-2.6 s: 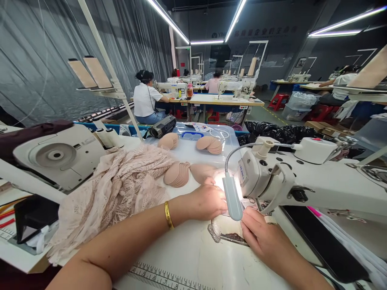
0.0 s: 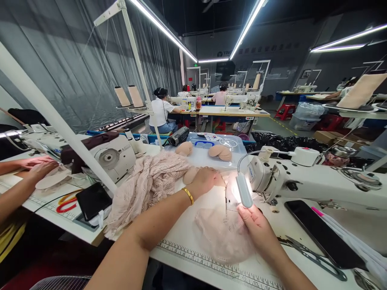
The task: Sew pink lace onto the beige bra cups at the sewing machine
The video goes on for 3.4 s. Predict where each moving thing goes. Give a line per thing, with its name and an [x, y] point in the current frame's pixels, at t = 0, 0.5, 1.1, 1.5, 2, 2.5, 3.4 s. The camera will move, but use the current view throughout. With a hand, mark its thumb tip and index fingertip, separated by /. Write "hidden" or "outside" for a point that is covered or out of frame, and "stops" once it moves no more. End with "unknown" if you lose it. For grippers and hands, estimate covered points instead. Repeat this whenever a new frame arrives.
pink lace piece: [224, 234] [228, 237] [229, 229] [229, 209] [215, 197] [214, 197] [215, 185]
beige bra cup: hidden [219, 203] [226, 267] [232, 214] [239, 215] [240, 215] [239, 209]
left hand: [215, 179]/[217, 179] [217, 198]/[213, 192] [238, 267]/[243, 223] [221, 214]/[217, 216] [231, 215]/[230, 221] [237, 215]/[236, 218] [238, 204]/[239, 207]
right hand: [239, 204]/[238, 215] [246, 206]/[242, 216] [247, 239]/[240, 231] [247, 219]/[236, 216] [258, 220]/[245, 218] [259, 221]/[244, 218] [258, 218]/[245, 212]

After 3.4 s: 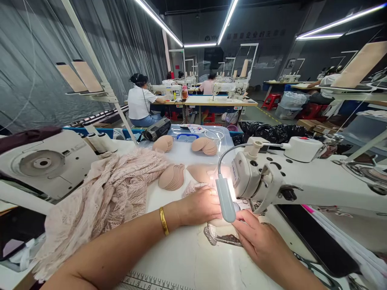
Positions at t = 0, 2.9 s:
pink lace piece: [195, 189] [194, 268]
beige bra cup: [223, 217] outside
left hand: [221, 211]/[223, 214] [204, 261]/[213, 254]
right hand: [244, 227]/[228, 220] [239, 288]/[246, 253]

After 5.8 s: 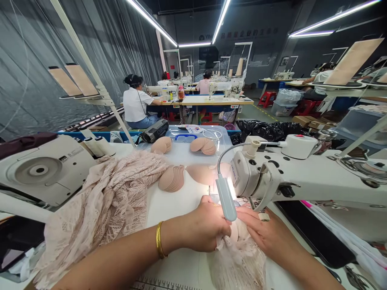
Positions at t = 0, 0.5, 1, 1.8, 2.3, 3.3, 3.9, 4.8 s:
pink lace piece: [238, 262] [235, 250] [232, 239] [230, 236] [235, 214] [243, 210] [240, 209] [240, 208]
beige bra cup: [236, 230] hidden hidden hidden [231, 226] [234, 228] [229, 225] [231, 225]

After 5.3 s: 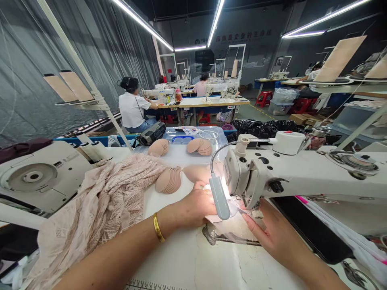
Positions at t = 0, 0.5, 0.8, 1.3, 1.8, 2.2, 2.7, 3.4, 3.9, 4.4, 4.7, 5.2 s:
pink lace piece: [236, 209] [236, 209] [235, 209] [229, 228] [232, 223] [221, 202] [223, 286] outside outside outside outside outside
beige bra cup: [230, 226] [229, 225] [221, 218] [220, 217] [225, 217] [215, 203] [204, 266] outside outside outside outside outside
left hand: [207, 209]/[222, 217] [207, 209]/[221, 217] [211, 212]/[217, 216] [216, 223]/[214, 224] unknown
right hand: [248, 213]/[239, 200] [249, 215]/[244, 214] [247, 216]/[245, 220] [242, 231]/[233, 232] [240, 229]/[236, 235] [238, 222]/[243, 231] [243, 274]/[240, 283] [244, 287]/outside [266, 260]/[269, 276] outside outside outside

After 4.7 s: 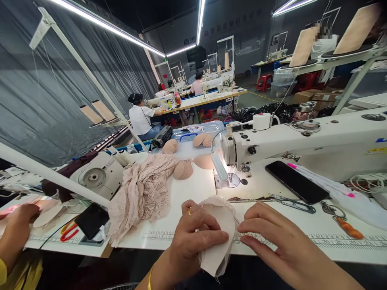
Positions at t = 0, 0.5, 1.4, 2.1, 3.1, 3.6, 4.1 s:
pink lace piece: [231, 226] [244, 249] [246, 219] [242, 215] [236, 210] [227, 214] [232, 212]
beige bra cup: [216, 238] [222, 243] [227, 220] [221, 196] [217, 197] [216, 197] [216, 201]
left hand: [224, 241]/[230, 236] [226, 250]/[233, 248] [230, 224]/[234, 226] [229, 196]/[231, 194] [225, 194]/[225, 194] [224, 195]/[225, 195] [216, 194]/[222, 195]
right hand: [246, 233]/[241, 237] [248, 237]/[260, 248] [252, 199]/[257, 210] [245, 189]/[242, 187] [241, 191]/[241, 203] [240, 194]/[241, 206] [231, 211]/[228, 194]

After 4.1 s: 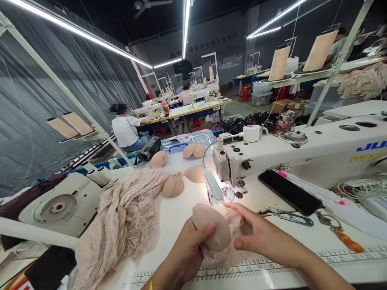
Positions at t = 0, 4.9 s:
pink lace piece: [232, 242] [235, 198]
beige bra cup: [213, 228] [231, 210]
right hand: [231, 239]/[225, 216] [241, 197]/[231, 198]

